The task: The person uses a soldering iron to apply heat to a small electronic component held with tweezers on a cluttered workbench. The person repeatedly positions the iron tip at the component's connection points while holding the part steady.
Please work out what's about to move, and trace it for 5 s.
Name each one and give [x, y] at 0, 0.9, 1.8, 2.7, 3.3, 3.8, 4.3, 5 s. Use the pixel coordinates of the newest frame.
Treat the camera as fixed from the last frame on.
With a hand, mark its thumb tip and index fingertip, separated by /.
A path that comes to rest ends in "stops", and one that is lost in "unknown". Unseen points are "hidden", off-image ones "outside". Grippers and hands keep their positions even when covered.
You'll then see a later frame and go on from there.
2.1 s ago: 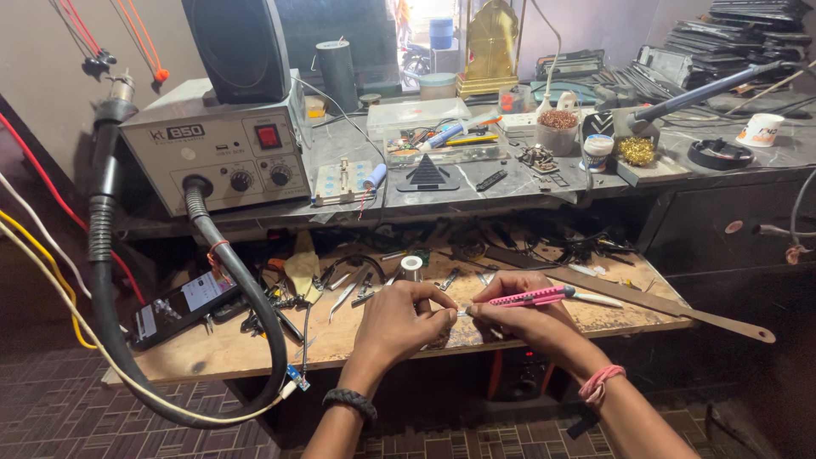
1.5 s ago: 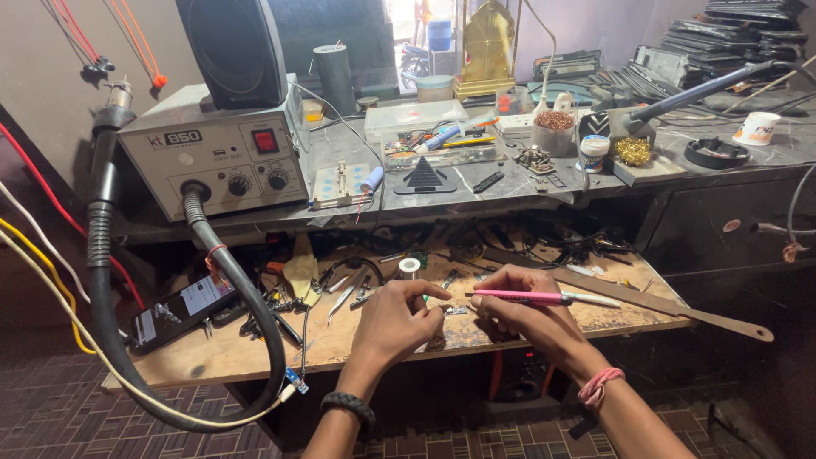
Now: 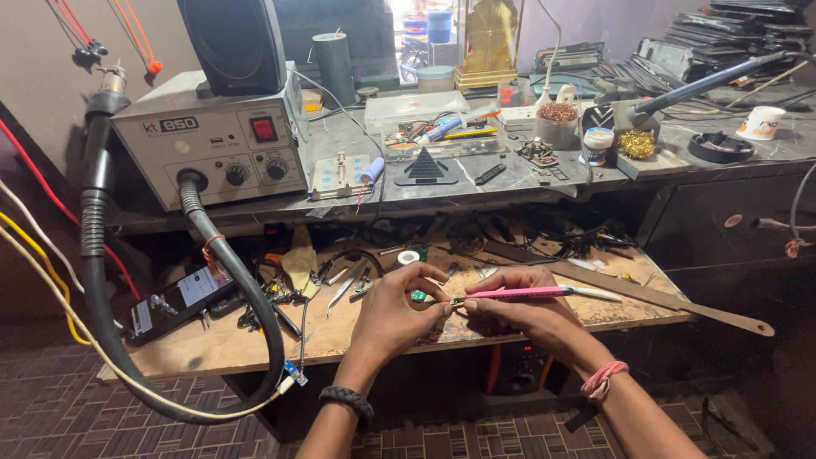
pink pen-shaped precision tool: [518, 293] [523, 276] [519, 279] [517, 281] [519, 274] [525, 273] [520, 277] [527, 273]
left hand: [447, 306]/[441, 280] [447, 304]/[441, 293] [447, 303]/[440, 294] [447, 301]/[440, 294] [451, 306]/[440, 300] [450, 305]/[440, 299] [454, 303]/[446, 297] [456, 313]/[450, 304]
right hand: [470, 302]/[465, 298] [474, 290]/[470, 291] [476, 296]/[470, 296] [474, 297]/[467, 294] [475, 292]/[472, 296] [479, 288]/[480, 292] [477, 293]/[471, 287] [484, 286]/[483, 285]

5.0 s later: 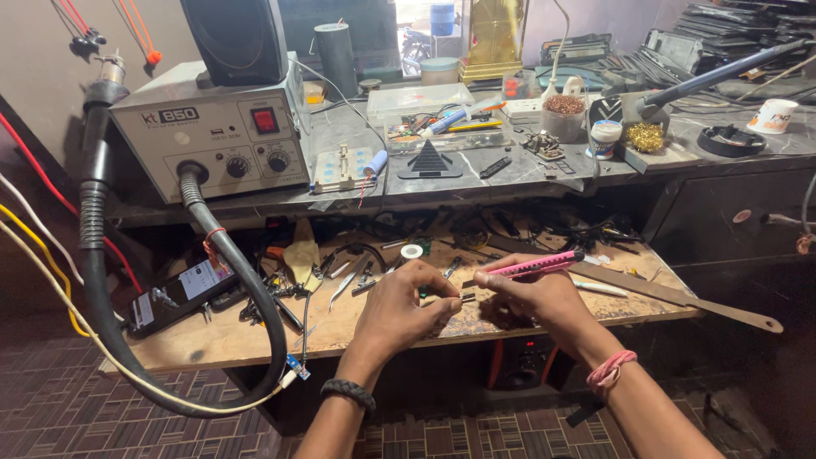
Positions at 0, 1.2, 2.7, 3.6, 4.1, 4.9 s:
pink pen-shaped precision tool: [529, 266] [519, 280] [517, 279] [519, 279] stops
right hand: [485, 279]/[484, 279] [473, 295]/[469, 296] [472, 297]/[469, 295] [475, 293]/[470, 290] stops

